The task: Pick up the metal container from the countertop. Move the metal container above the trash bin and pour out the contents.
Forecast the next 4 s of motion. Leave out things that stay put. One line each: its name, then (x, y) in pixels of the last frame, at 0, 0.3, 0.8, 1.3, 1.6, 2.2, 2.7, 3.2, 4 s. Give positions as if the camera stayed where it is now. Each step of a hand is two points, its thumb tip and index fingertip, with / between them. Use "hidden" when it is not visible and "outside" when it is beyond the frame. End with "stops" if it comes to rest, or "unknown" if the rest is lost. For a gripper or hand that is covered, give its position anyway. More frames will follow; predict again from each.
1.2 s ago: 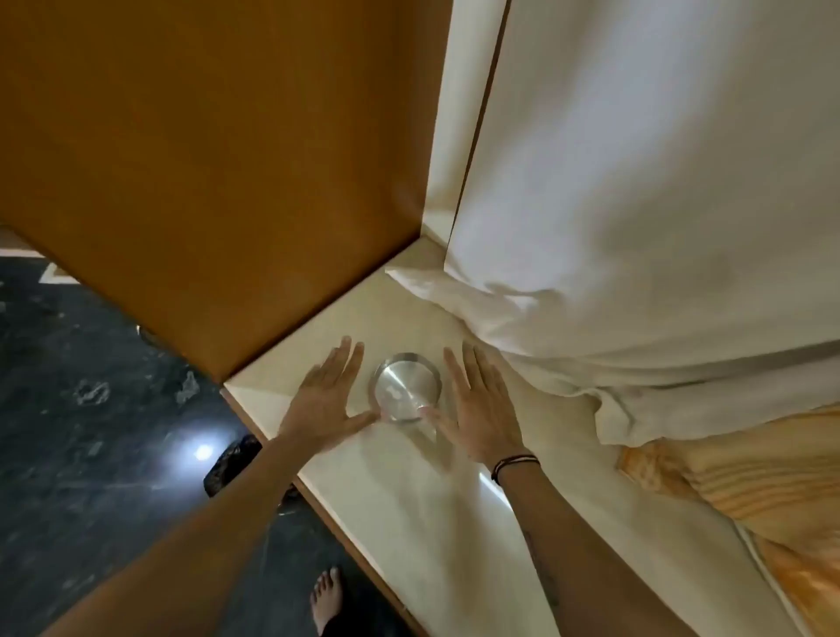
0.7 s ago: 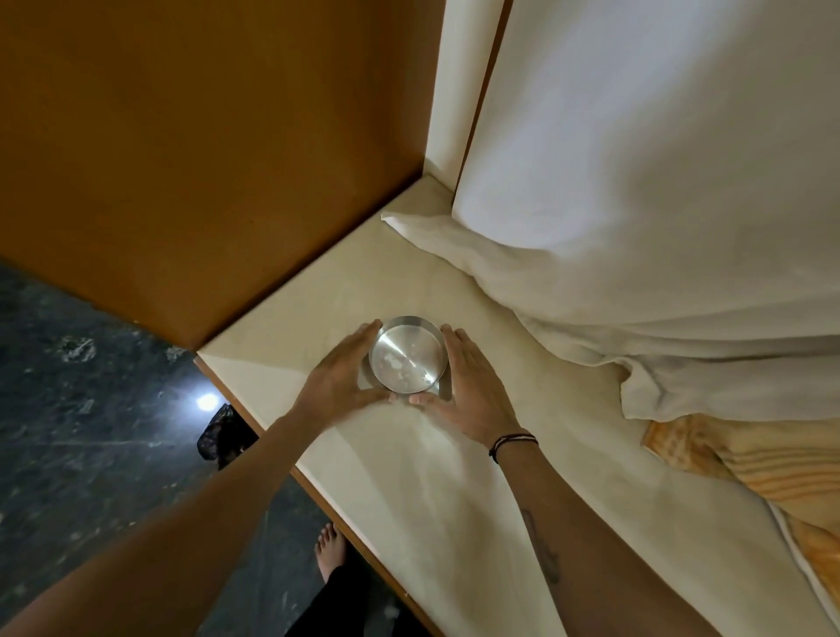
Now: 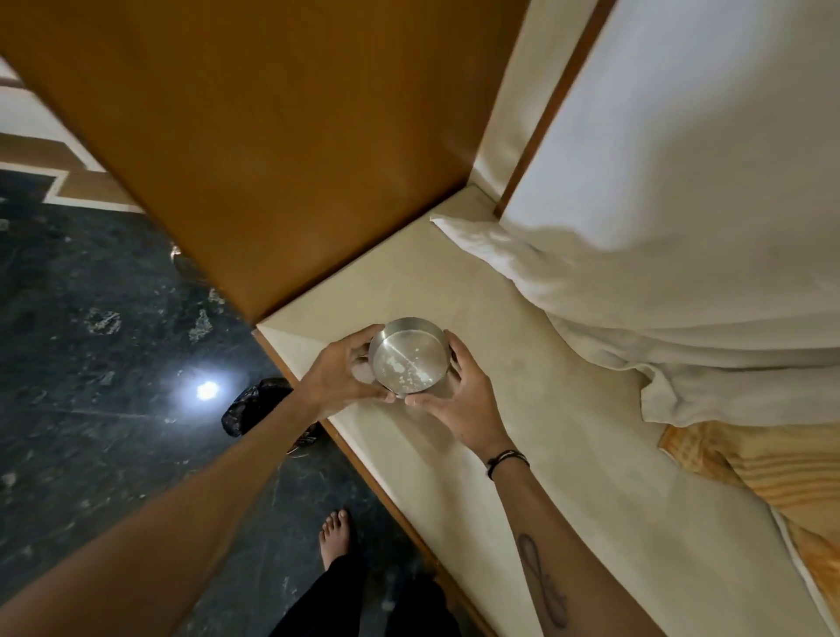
round steel container: (408, 356) (323, 389) (203, 452) (243, 443) (260, 434) (269, 416) stops
left hand: (392, 406)/(396, 335) (308, 443)/(306, 367) (194, 508)/(184, 422) (232, 469)/(228, 428) (249, 453)/(245, 421) (259, 408)/(262, 413) (256, 411)/(265, 420) (257, 411)/(268, 415) (259, 411)/(271, 414)
right hand: (400, 402)/(441, 336) (313, 442)/(356, 355) (197, 502)/(236, 420) (235, 460)/(271, 426) (268, 445)/(275, 432) (272, 424)/(295, 400) (254, 447)/(261, 404) stops

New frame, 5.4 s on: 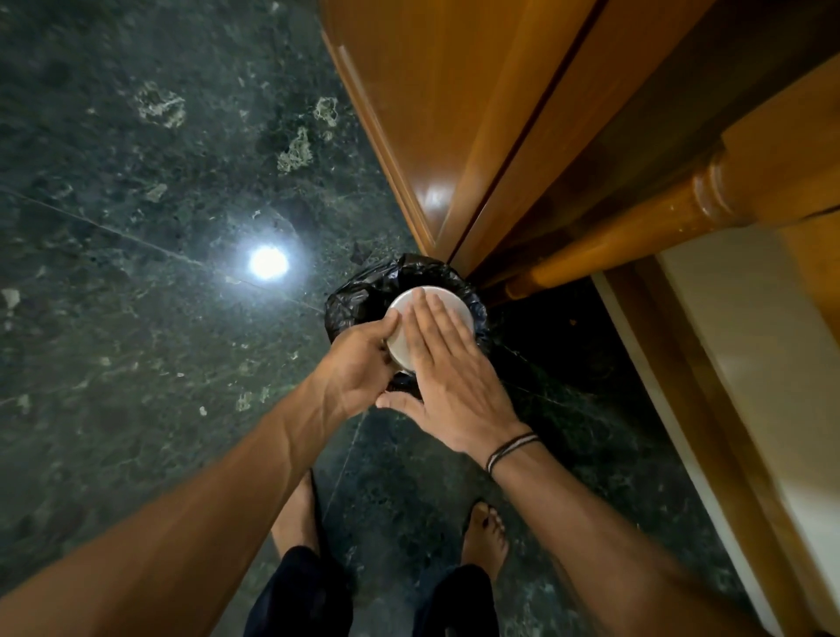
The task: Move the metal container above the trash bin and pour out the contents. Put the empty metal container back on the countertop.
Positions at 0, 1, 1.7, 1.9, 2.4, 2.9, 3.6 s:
left hand: (396, 315)/(419, 322) (403, 330)/(400, 327) unknown
right hand: (371, 385)/(414, 292) (452, 282)/(450, 323) unknown

